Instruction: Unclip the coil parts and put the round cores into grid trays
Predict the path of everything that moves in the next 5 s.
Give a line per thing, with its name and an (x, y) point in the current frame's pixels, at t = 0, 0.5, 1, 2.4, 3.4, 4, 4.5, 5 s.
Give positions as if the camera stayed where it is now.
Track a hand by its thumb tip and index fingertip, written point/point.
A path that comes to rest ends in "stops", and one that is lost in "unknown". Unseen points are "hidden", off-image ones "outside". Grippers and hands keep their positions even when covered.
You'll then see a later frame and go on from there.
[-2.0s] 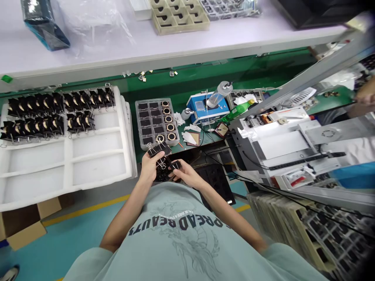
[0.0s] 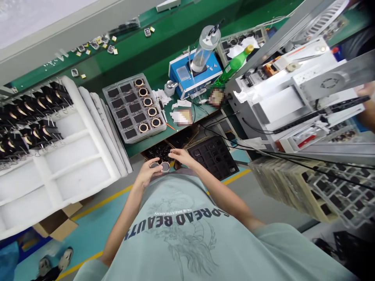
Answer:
black binder-clipped coil bunch: (47, 132) (47, 132) (47, 132) (47, 132) (48, 142) (100, 160) (141, 151) (156, 148)
round gold-rimmed core: hidden (187, 147) (201, 139) (143, 130) stops
round gold-rimmed core: (165, 166) (178, 154) (181, 139) (142, 156) (136, 115) (137, 115) (135, 108) (135, 108)
left hand: (165, 166)/(161, 159) (178, 148)/(180, 149) (179, 136)/(179, 137) (141, 159)/(139, 152) (55, 136)/(52, 139) (84, 166)/(99, 162) (131, 153)/(139, 155) (156, 150)/(150, 146)
right hand: (169, 154)/(169, 153) (185, 149)/(186, 144) (199, 143)/(200, 136) (138, 126)/(136, 123) (132, 117)/(133, 117) (133, 118)/(134, 117) (144, 156)/(151, 158) (161, 154)/(166, 157)

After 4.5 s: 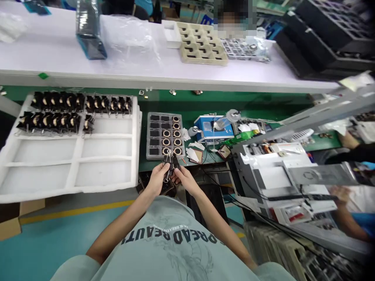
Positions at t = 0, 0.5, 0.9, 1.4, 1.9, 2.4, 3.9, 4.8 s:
black binder-clipped coil bunch: (170, 165) (183, 167) (173, 167) (164, 165) (174, 178) (181, 187) hidden hidden
round gold-rimmed core: hidden hidden hidden hidden hidden hidden (226, 181) (170, 125)
round gold-rimmed core: hidden hidden hidden hidden hidden hidden (197, 174) (165, 182)
left hand: (171, 163)/(171, 167) (188, 168)/(180, 164) (182, 166)/(175, 163) (172, 167)/(166, 165) (177, 184)/(173, 172) (186, 196)/(185, 182) (198, 162)/(199, 165) (170, 184)/(170, 181)
right hand: (174, 169)/(174, 175) (189, 174)/(188, 179) (181, 184)/(179, 182) (172, 184)/(172, 190) (184, 171)/(180, 174) (186, 178)/(182, 181) (227, 183)/(224, 177) (171, 125)/(170, 125)

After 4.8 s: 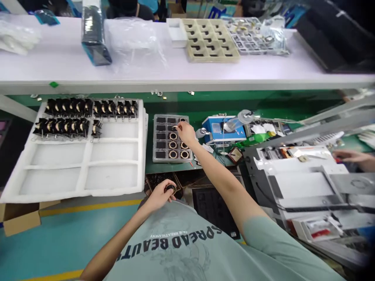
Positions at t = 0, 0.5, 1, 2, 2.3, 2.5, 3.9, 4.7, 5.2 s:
black binder-clipped coil bunch: (97, 129) (97, 129) (97, 129) (88, 128) (87, 128) (87, 128) (192, 167) (177, 163) (187, 183)
round gold-rimmed core: (170, 189) (164, 186) (155, 159) (171, 123) (170, 122) (170, 122) (174, 116) stops
left hand: (176, 190)/(176, 187) (163, 187)/(164, 182) (157, 159)/(154, 153) (97, 127)/(90, 128) (97, 128)/(88, 129) (96, 129)/(90, 131) (201, 170)/(194, 163) (184, 169)/(177, 165) (189, 189)/(186, 172)
right hand: (178, 128)/(177, 127) (172, 133)/(171, 132) (167, 141)/(164, 140) (169, 126)/(168, 126) (168, 122)/(168, 123) (167, 121)/(167, 122) (202, 172)/(200, 174) (178, 190)/(179, 190) (199, 177)/(193, 177)

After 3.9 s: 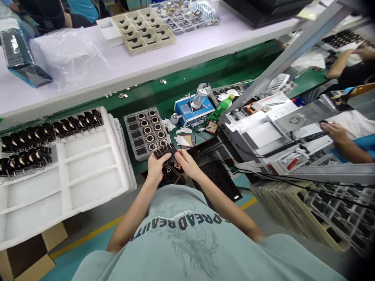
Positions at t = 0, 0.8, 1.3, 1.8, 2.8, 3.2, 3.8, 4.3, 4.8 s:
black binder-clipped coil bunch: (165, 154) (155, 156) (170, 170) (177, 177) hidden hidden hidden hidden hidden
round gold-rimmed core: hidden hidden hidden hidden (206, 158) (212, 165) (151, 149) (145, 156) (145, 155)
round gold-rimmed core: hidden hidden hidden hidden (190, 161) (190, 157) (161, 178) (150, 184) (145, 166)
left hand: (171, 154)/(166, 150) (161, 159)/(155, 158) (173, 175)/(167, 161) unknown
right hand: (173, 155)/(174, 157) (166, 180)/(168, 180) (176, 161)/(173, 163) (175, 169)/(172, 170) (204, 160)/(207, 154) (215, 163)/(214, 159) (152, 148)/(150, 147) (144, 160)/(140, 161) (146, 162)/(147, 164)

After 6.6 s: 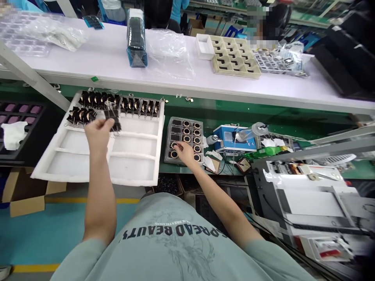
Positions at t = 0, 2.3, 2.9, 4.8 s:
black binder-clipped coil bunch: (111, 117) (183, 169) (194, 186) hidden
left hand: (115, 120)/(113, 122) (189, 172)/(183, 164) (195, 196)/(194, 178) (212, 169)/(213, 171)
right hand: (174, 145)/(174, 144) (189, 183)/(188, 182) (205, 183)/(199, 178) (241, 177)/(238, 171)

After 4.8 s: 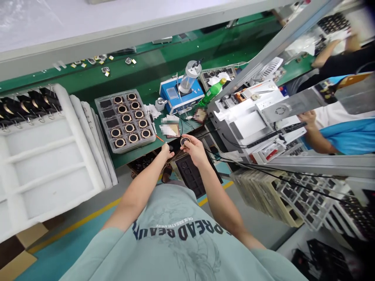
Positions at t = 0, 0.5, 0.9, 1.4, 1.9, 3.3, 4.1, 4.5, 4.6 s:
black binder-clipped coil bunch: outside outside outside outside outside (79, 158) (131, 153) (133, 159) (137, 159)
round gold-rimmed core: (185, 141) (155, 138) (113, 129) (111, 131) (110, 128) stops
round gold-rimmed core: (171, 149) (160, 164) (138, 173) (130, 161) (124, 151) (107, 117) stops
left hand: (169, 142)/(171, 144) (159, 161)/(160, 159) (122, 177)/(125, 173) (106, 166)/(108, 163) (107, 158)/(103, 153) (71, 160)/(86, 157) (138, 156)/(133, 150) (138, 158)/(135, 154) (141, 160)/(138, 156)
right hand: (184, 142)/(182, 136) (152, 138)/(151, 138) (111, 129)/(111, 131) (111, 134)/(110, 133) (104, 158)/(108, 157) (104, 148)/(104, 149) (140, 165)/(144, 160) (139, 177)/(142, 174) (137, 177)/(142, 181)

